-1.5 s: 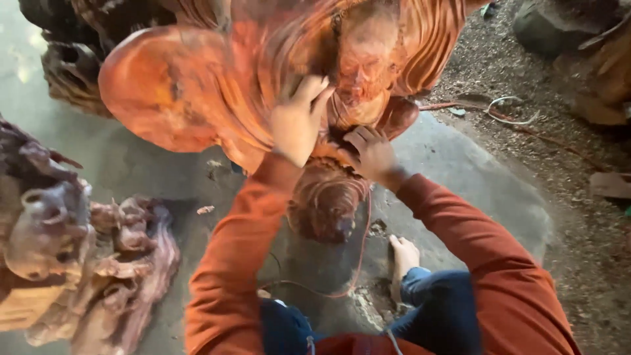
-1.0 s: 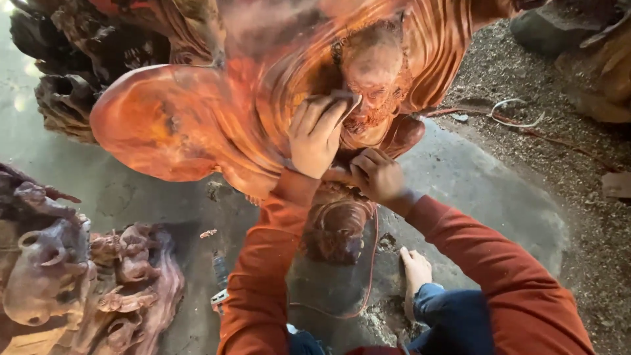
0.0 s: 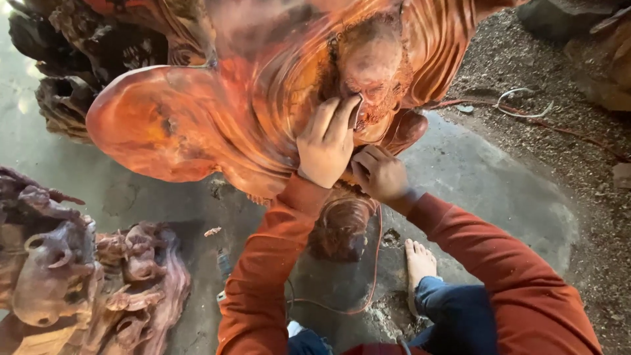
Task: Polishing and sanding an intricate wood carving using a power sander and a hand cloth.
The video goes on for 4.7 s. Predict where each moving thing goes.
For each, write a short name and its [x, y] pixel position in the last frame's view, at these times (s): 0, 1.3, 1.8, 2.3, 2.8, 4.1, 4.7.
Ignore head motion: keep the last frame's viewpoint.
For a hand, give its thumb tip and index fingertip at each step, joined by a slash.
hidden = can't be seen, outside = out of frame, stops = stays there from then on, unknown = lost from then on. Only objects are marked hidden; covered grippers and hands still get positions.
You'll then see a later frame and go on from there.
small folded piece of sandpaper: [356, 105] [340, 99] [343, 95] [347, 91] [347, 95] [344, 74] [342, 69]
left hand: [346, 108]/[355, 98] [335, 101]/[341, 93] [340, 100]/[340, 97] [343, 92]/[342, 91] [343, 94]/[341, 91] [339, 82]/[335, 63] [337, 77]/[332, 60]

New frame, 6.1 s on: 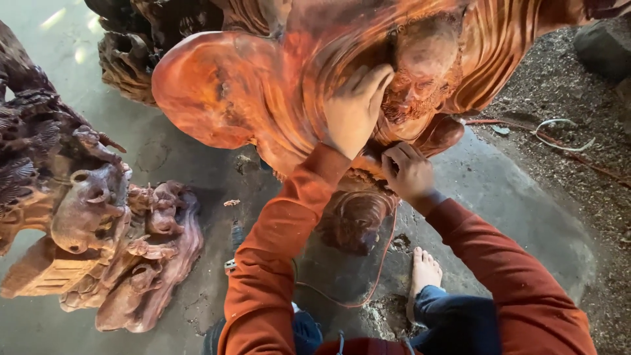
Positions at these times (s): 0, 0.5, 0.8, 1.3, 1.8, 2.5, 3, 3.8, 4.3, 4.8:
small folded piece of sandpaper: hidden hidden [391, 83] [405, 96] [383, 73] [376, 79] [371, 84] [398, 110] [389, 152] [401, 146]
left hand: [386, 76]/[388, 64] [385, 80]/[390, 68] [388, 81]/[389, 79] [389, 93]/[406, 80] [373, 78]/[385, 63] [379, 94]/[390, 83] [367, 85]/[376, 83] [384, 111]/[398, 103] [384, 159]/[384, 150] [368, 191]/[364, 174]
right hand: [387, 158]/[388, 156] [388, 155]/[388, 155] [384, 153]/[387, 155] [386, 153]/[388, 155] [389, 156]/[390, 156] [386, 153]/[389, 156] [387, 155]/[389, 156] [390, 154]/[390, 158] [387, 155]/[389, 156] [363, 218]/[372, 167]

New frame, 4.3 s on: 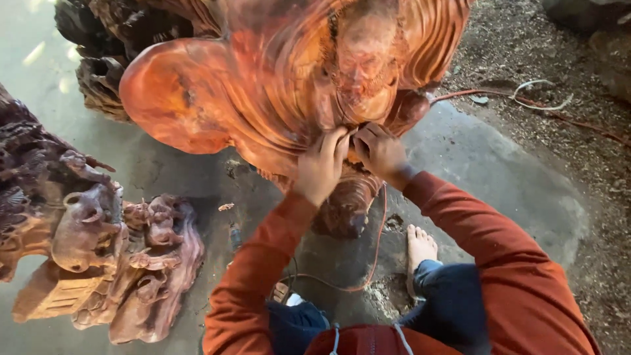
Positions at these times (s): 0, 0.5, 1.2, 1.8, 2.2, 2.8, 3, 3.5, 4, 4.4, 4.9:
small folded piece of sandpaper: [351, 132] [362, 125] [376, 116] [359, 111] [359, 114] [373, 125] [390, 105] [382, 112] [361, 109] [361, 111] [352, 109]
left hand: [347, 139]/[346, 131] [335, 172]/[335, 157] [292, 136]/[291, 130] [303, 151]/[301, 143] [304, 153]/[302, 144] [304, 151]/[300, 148] [325, 206]/[328, 208] [373, 324]/[380, 334] [353, 211]/[347, 188] [306, 145]/[279, 137] [306, 157]/[292, 141]
right hand: [355, 136]/[358, 137] [337, 199]/[339, 149] [367, 115]/[370, 114] [356, 119]/[360, 108] [359, 124]/[361, 108] [366, 117]/[369, 109] [380, 103]/[378, 96] [379, 99]/[375, 99] [354, 100]/[355, 100] [361, 103]/[349, 101] [354, 101]/[355, 103]

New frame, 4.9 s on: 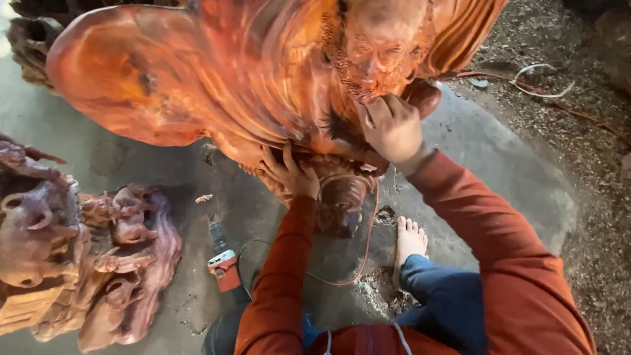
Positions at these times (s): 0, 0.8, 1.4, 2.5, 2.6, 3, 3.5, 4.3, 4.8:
small folded piece of sandpaper: [366, 111] [379, 130] [388, 124] [406, 116] [401, 118] [404, 115] [395, 120] [412, 114] [433, 98]
left hand: [303, 158]/[288, 139] [311, 166]/[297, 143] [312, 166]/[298, 144] [320, 168]/[307, 146] [320, 168]/[307, 146] [317, 167]/[306, 146] [314, 168]/[304, 147] [315, 168]/[301, 145] [311, 168]/[298, 146]
right hand: [368, 101]/[370, 104] [382, 113]/[381, 115] [383, 109]/[383, 115] [395, 108]/[403, 109] [389, 109]/[397, 111] [384, 105]/[395, 112] [378, 109]/[387, 117] [383, 109]/[402, 114] [402, 87]/[416, 102]

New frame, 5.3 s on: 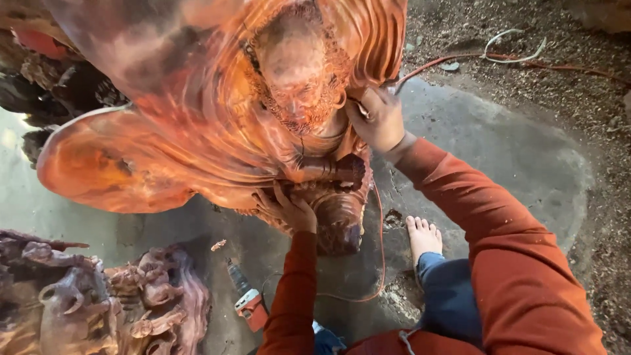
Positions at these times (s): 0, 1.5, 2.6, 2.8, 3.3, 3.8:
small folded piece of sandpaper: [361, 107] [365, 111] [370, 110] [371, 109] [364, 115] [360, 123]
right hand: [347, 97]/[348, 97] [350, 106]/[359, 107] [354, 114]/[359, 115] [352, 97]/[354, 95] [350, 105]/[353, 105] [348, 109]/[350, 110]

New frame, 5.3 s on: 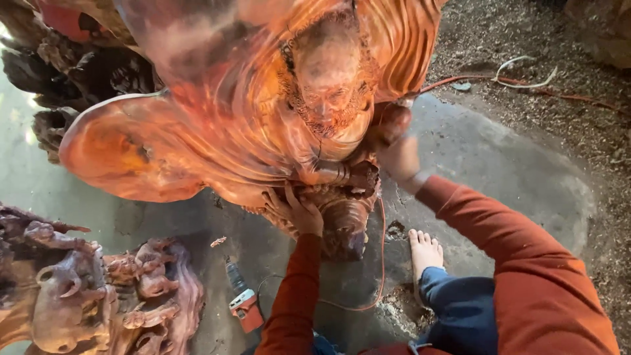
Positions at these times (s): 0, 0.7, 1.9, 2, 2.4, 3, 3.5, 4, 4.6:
small folded piece of sandpaper: hidden [340, 147] [364, 145] [368, 161] [322, 146] [360, 153] [350, 153] [359, 151] [360, 157]
right hand: [368, 133]/[377, 142] [370, 127]/[365, 123] [354, 139]/[347, 133] [351, 146]/[350, 146] [328, 140]/[332, 138] [350, 141]/[348, 139] [340, 140]/[344, 137] [352, 142]/[358, 140] [355, 143]/[358, 143]

